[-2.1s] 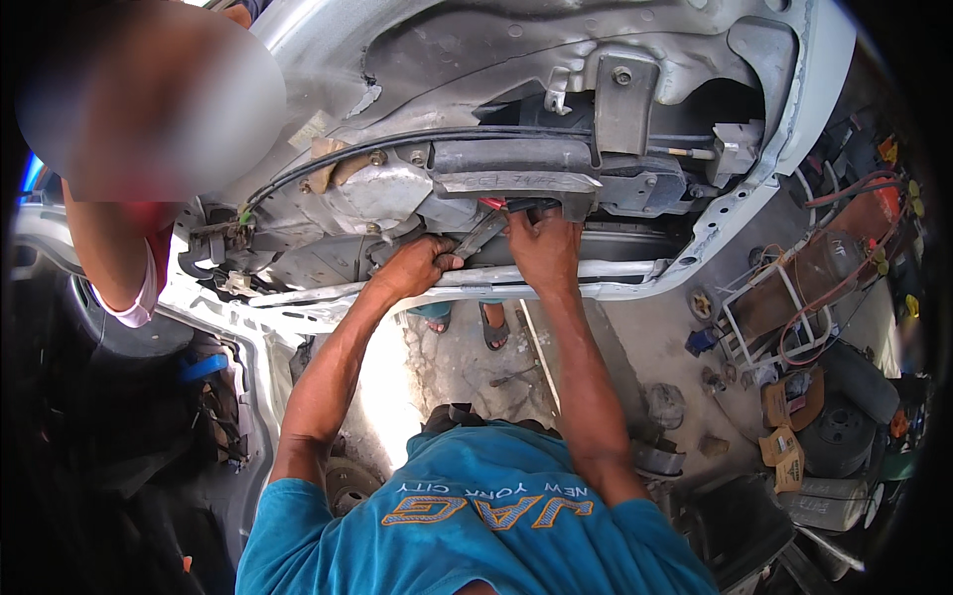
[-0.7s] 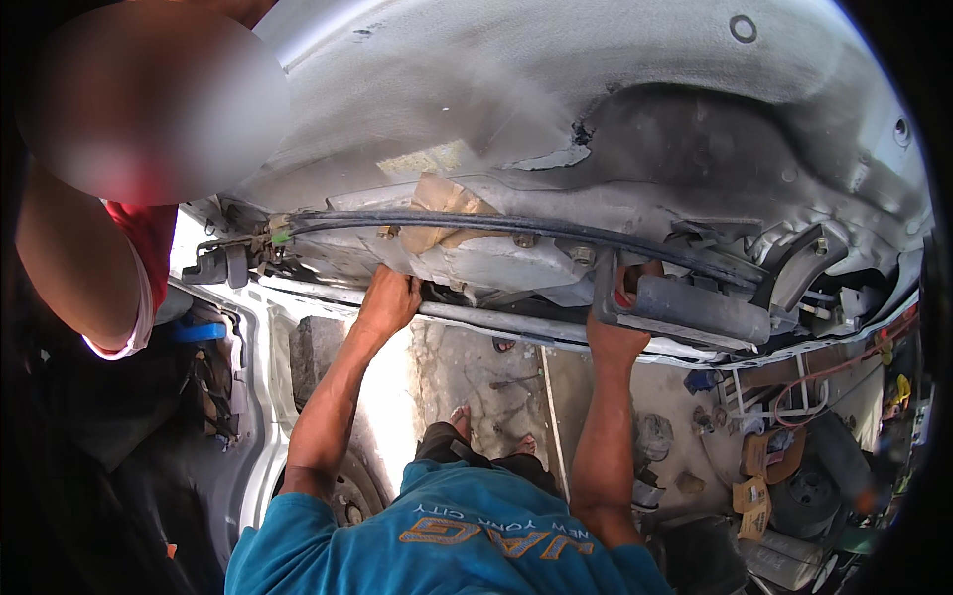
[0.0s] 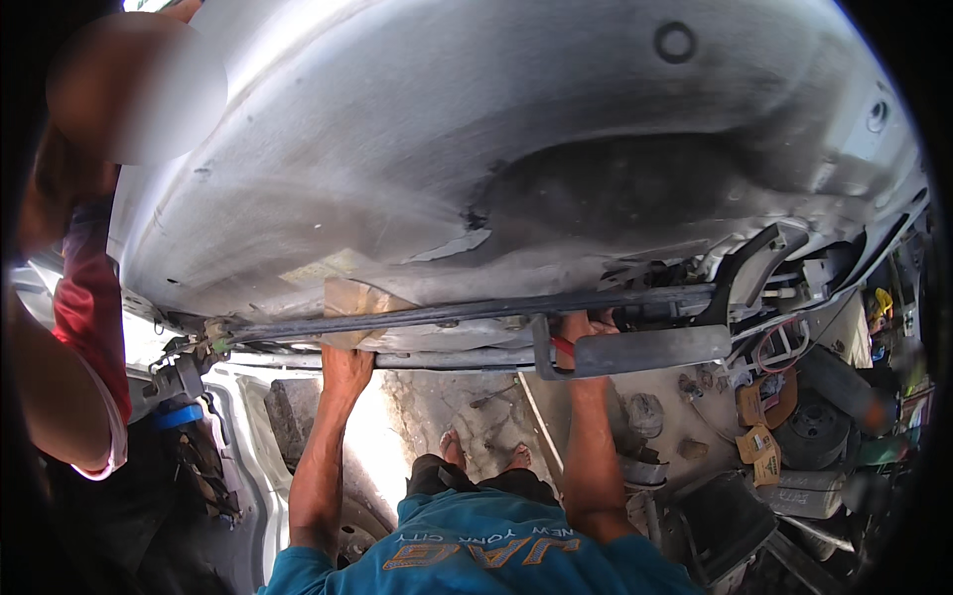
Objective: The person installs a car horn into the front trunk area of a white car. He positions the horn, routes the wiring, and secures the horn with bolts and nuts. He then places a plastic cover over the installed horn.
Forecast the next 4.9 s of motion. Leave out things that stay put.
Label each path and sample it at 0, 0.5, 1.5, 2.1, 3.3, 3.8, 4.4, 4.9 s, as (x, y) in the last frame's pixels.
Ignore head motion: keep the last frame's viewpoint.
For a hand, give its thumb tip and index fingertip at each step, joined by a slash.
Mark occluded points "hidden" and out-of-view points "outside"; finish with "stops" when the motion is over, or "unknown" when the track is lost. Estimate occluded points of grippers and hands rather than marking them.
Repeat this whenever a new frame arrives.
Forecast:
metal window regulator assembly: (422, 337) (455, 329) (473, 318) (469, 301) (375, 345) hidden hidden (424, 341)
left hand: (363, 334)/(366, 318) (370, 314)/(351, 338) (359, 309)/(354, 309) (354, 316)/(351, 307) (321, 329)/(322, 335) (332, 316)/(325, 315) (356, 342)/(356, 333) (370, 338)/(358, 336)
right hand: (554, 302)/(559, 294) (541, 313)/(555, 282) (543, 294)/(555, 289) (550, 286)/(558, 293) (521, 332)/(520, 302) (551, 321)/(556, 296) (564, 311)/(582, 296) (541, 312)/(557, 301)

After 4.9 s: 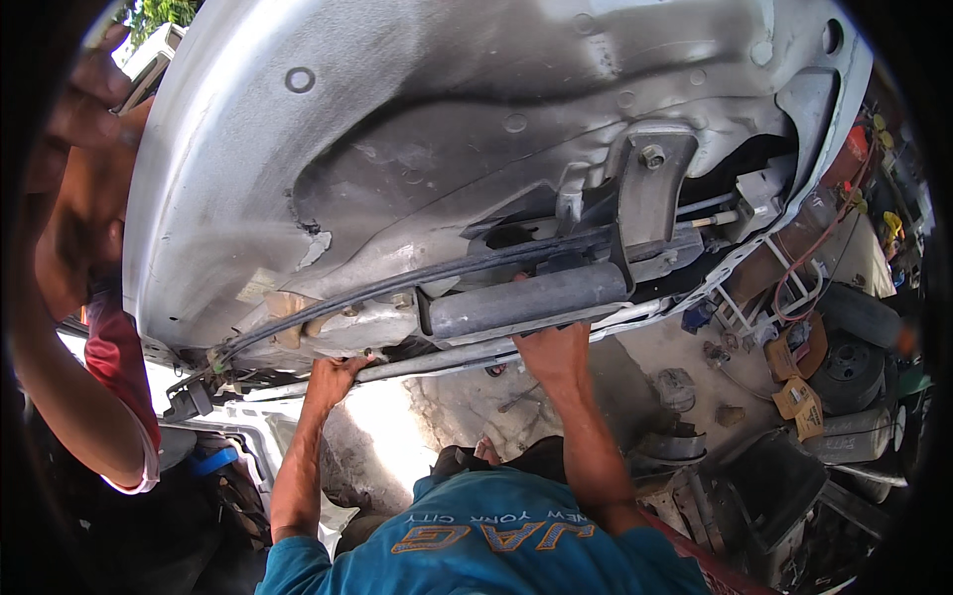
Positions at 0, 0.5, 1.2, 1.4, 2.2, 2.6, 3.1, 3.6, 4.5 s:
metal window regulator assembly: (417, 350) (462, 318) (450, 318) (442, 307) (431, 334) (423, 340) (399, 354) (411, 351) (437, 343)
left hand: (373, 356)/(363, 356) (350, 349)/(347, 343) (308, 333)/(307, 336) (278, 329)/(279, 329) (275, 331)/(277, 334) (326, 346)/(313, 345) (376, 358)/(353, 348) (365, 366)/(357, 361) (432, 367)/(403, 363)
right hand: (514, 303)/(528, 289) (516, 292)/(534, 296) (502, 283)/(527, 273) (486, 275)/(512, 264) (479, 294)/(480, 282) (479, 309)/(483, 284) (484, 324)/(492, 299) (492, 321)/(505, 310) (465, 315)/(462, 301)

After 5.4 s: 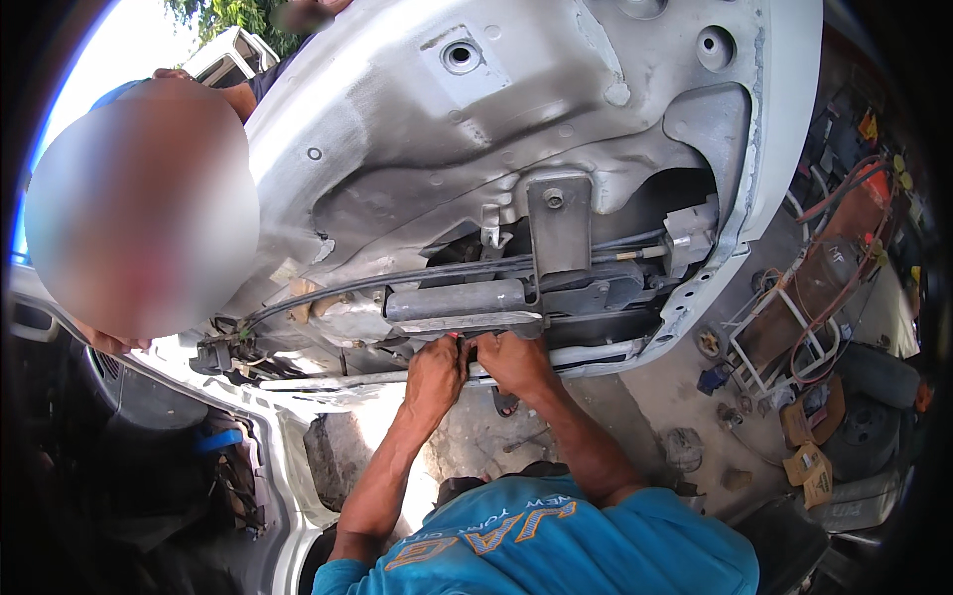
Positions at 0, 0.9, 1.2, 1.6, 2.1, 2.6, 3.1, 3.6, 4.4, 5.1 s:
metal window regulator assembly: (468, 348) (421, 351) (416, 344) (404, 346) (419, 331) (461, 340) (458, 342) (449, 336) (376, 310) (332, 286)
left hand: (467, 342)/(451, 348) (360, 358)/(349, 356) (314, 337)/(302, 332) (297, 326)/(299, 314) (370, 314)/(352, 288) (404, 296)/(388, 265) (401, 310)/(384, 280) (395, 314)/(390, 286) (297, 319)/(289, 307) (270, 331)/(267, 322)
right hand: (484, 333)/(483, 329) (477, 312)/(484, 283) (486, 299)/(499, 261) (486, 298)/(500, 266) (504, 300)/(514, 276) (505, 313)/(510, 286) (504, 312)/(510, 276) (477, 302)/(484, 272) (434, 306)/(446, 292) (419, 317)/(439, 300)

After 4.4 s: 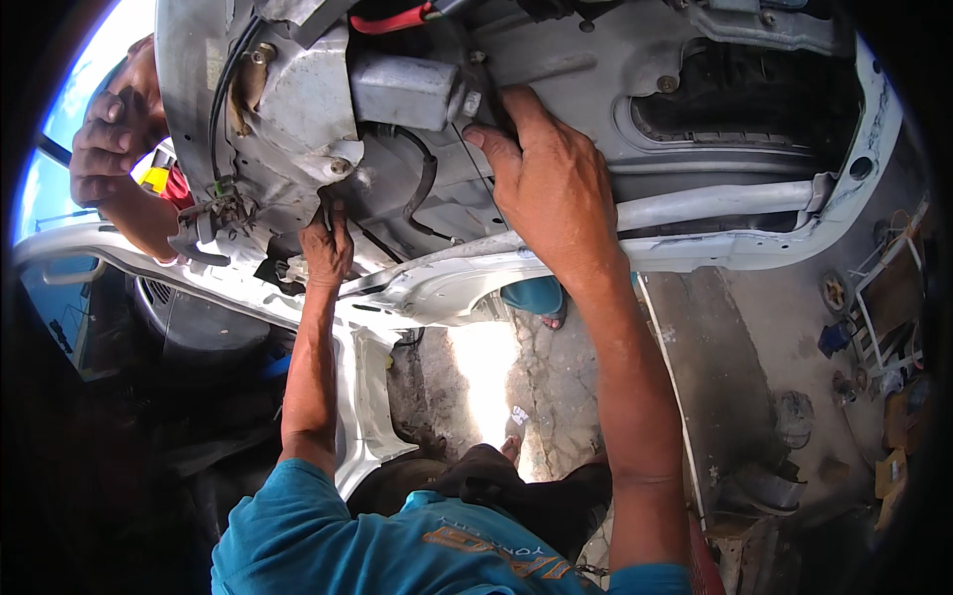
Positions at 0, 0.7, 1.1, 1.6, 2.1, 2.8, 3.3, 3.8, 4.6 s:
metal window regulator assembly: (424, 171) (365, 146) (347, 145) (381, 161) (417, 235) (365, 252) (339, 264) (334, 261) (325, 258)
left hand: (339, 204)/(333, 193) (312, 224)/(314, 217) (290, 231)/(300, 236) (329, 264)/(306, 247) (328, 302)/(322, 296) (325, 300)/(333, 298) (327, 347)/(331, 341) (334, 343)/(340, 340) (353, 331)/(360, 328)
right hand: (483, 131)/(504, 114) (465, 152)/(493, 123) (475, 137)/(492, 132) (472, 140)/(495, 122) (509, 150)/(546, 152) (340, 298)/(357, 273) (334, 281)/(345, 274) (335, 260)/(340, 261) (320, 253)/(331, 258)

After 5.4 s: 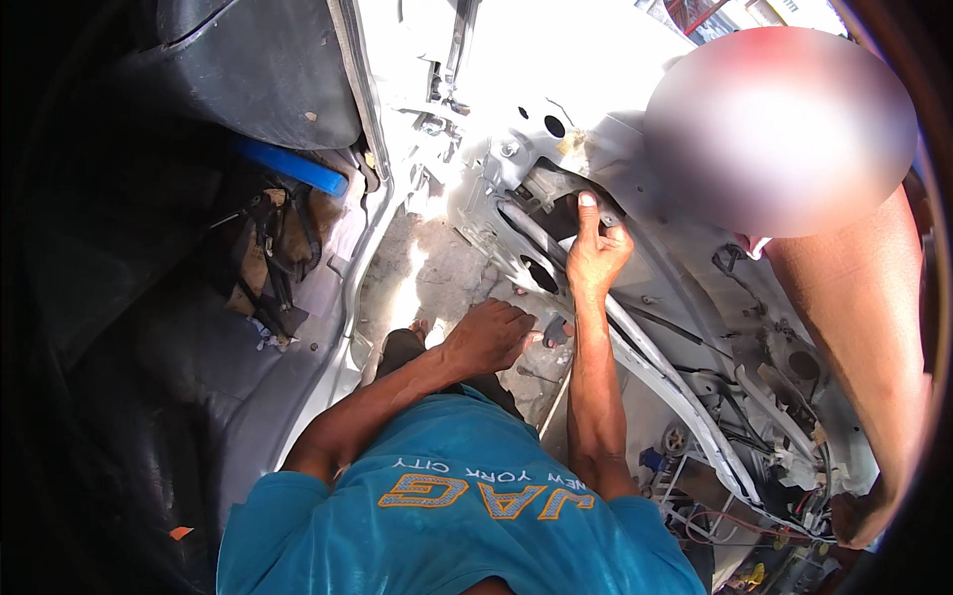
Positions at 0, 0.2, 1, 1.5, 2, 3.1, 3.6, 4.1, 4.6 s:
metal window regulator assembly: (573, 193) (567, 190) (597, 192) (609, 205) (608, 206) (634, 211) (641, 201) (661, 198) (675, 181)
left hand: (531, 338)/(530, 320) (508, 297)/(505, 289) (478, 228)/(475, 226) (480, 229)/(475, 224) (480, 229)/(479, 225) (488, 241)/(488, 233) (479, 232)/(485, 227) (487, 231)/(492, 226) (490, 229)/(498, 225)
right hand: (587, 194)/(581, 202) (584, 196)/(579, 205) (614, 192)/(610, 196) (607, 215)/(605, 216) (604, 221)/(605, 215) (653, 214)/(634, 201) (661, 207)/(644, 200) (678, 199)/(658, 194) (687, 195)/(690, 176)

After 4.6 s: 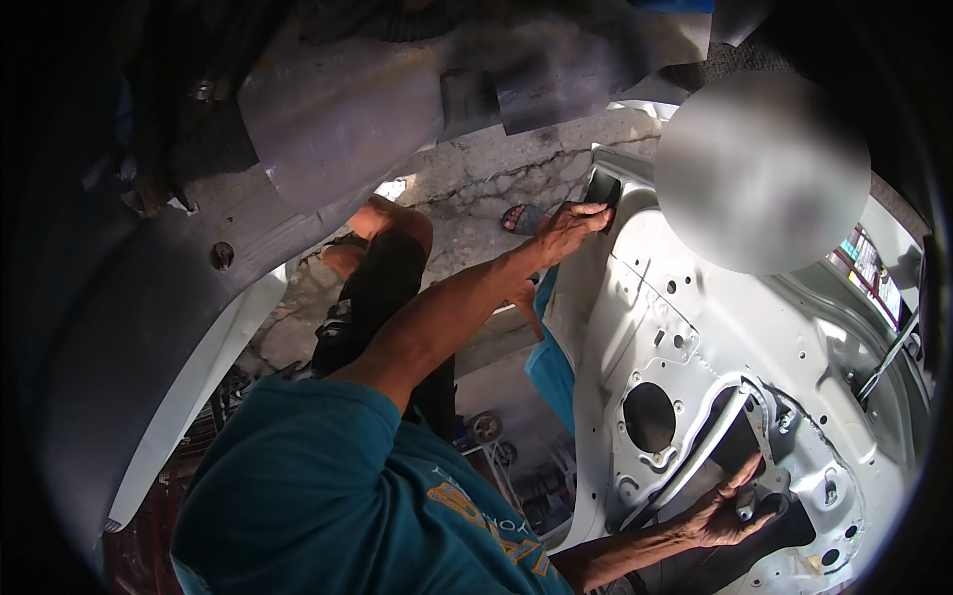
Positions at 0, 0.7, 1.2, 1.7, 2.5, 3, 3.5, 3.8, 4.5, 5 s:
metal window regulator assembly: (767, 469) (757, 470) (749, 438) (745, 440) (760, 452) (781, 438) (790, 450) hidden hidden hidden
left hand: (608, 218)/(609, 213) (619, 199)/(625, 208) (622, 195)/(626, 205) (611, 183)/(616, 200) (621, 164)/(635, 182) (633, 166)/(644, 179) (625, 186)/(661, 194) (631, 206)/(657, 205) (643, 213)/(655, 213) (637, 211)/(644, 209)
right hand: (763, 509)/(770, 468) (749, 557)/(770, 502) (774, 455)/(770, 431) (747, 447)/(750, 447) (777, 444)/(766, 436) (799, 458)/(805, 437) (789, 435)/(794, 435) (789, 437)/(787, 430) (793, 431)/(791, 431) (800, 446)/(805, 438)

